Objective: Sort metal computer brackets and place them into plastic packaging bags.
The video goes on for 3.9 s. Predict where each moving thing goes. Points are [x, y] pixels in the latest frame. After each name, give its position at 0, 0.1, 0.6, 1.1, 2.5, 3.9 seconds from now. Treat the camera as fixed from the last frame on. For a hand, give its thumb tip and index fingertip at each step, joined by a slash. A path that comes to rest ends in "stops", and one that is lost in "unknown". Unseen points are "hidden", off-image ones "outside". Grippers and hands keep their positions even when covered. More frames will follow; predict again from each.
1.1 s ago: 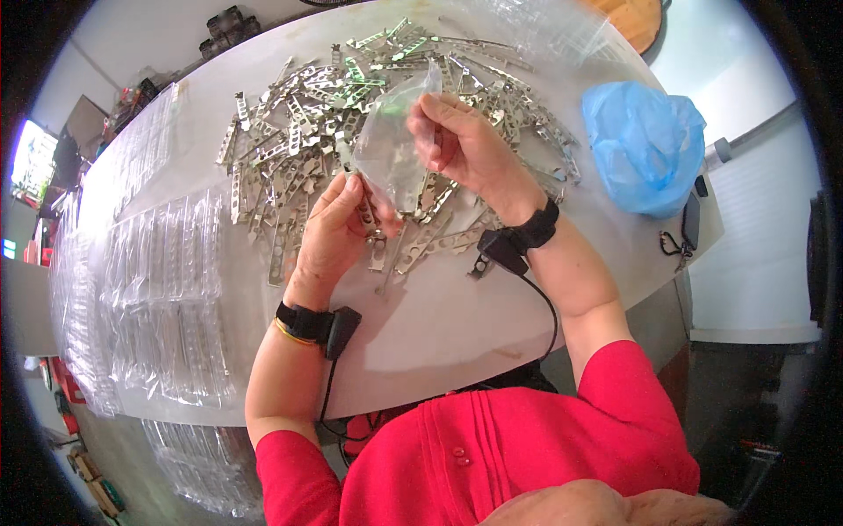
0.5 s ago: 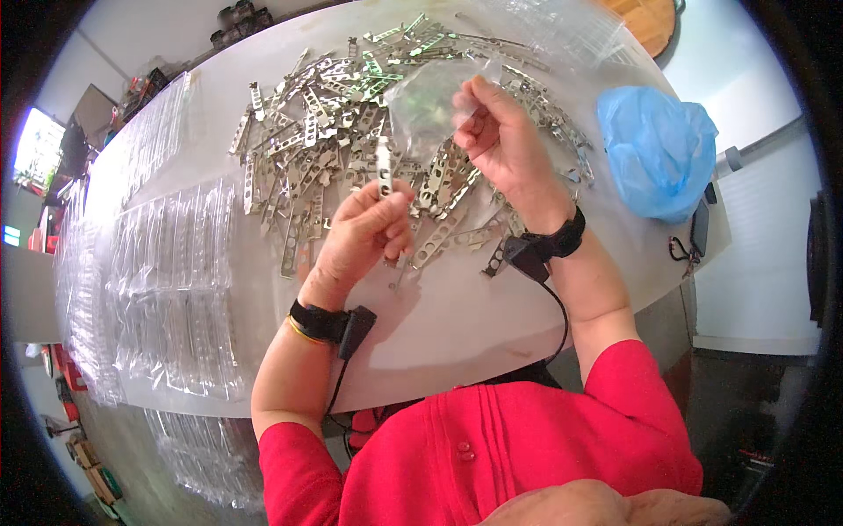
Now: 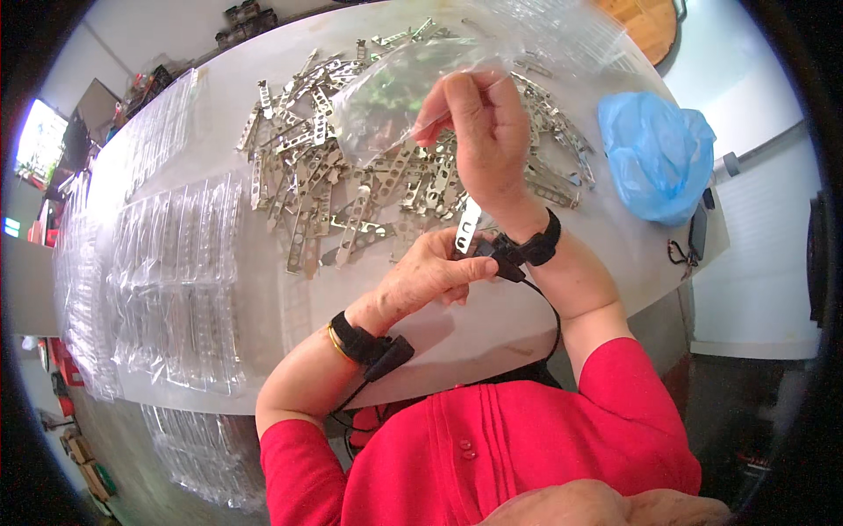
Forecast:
clear plastic bag: [395, 95] [392, 100] [404, 99] [409, 136] [419, 136] [400, 147]
perforated metal bracket: [466, 229] [464, 231] [445, 214] [356, 171] [350, 166] [553, 286]
left hand: [499, 266]/[493, 245] [496, 266]/[492, 247] [469, 240]/[476, 230] [363, 174]/[391, 167] [378, 174]/[379, 175] [538, 279]/[540, 245]
right hand: [457, 84]/[447, 85] [440, 97]/[436, 92] [427, 104]/[435, 103] [439, 118]/[446, 135] [445, 125]/[450, 137] [429, 132]/[437, 141]

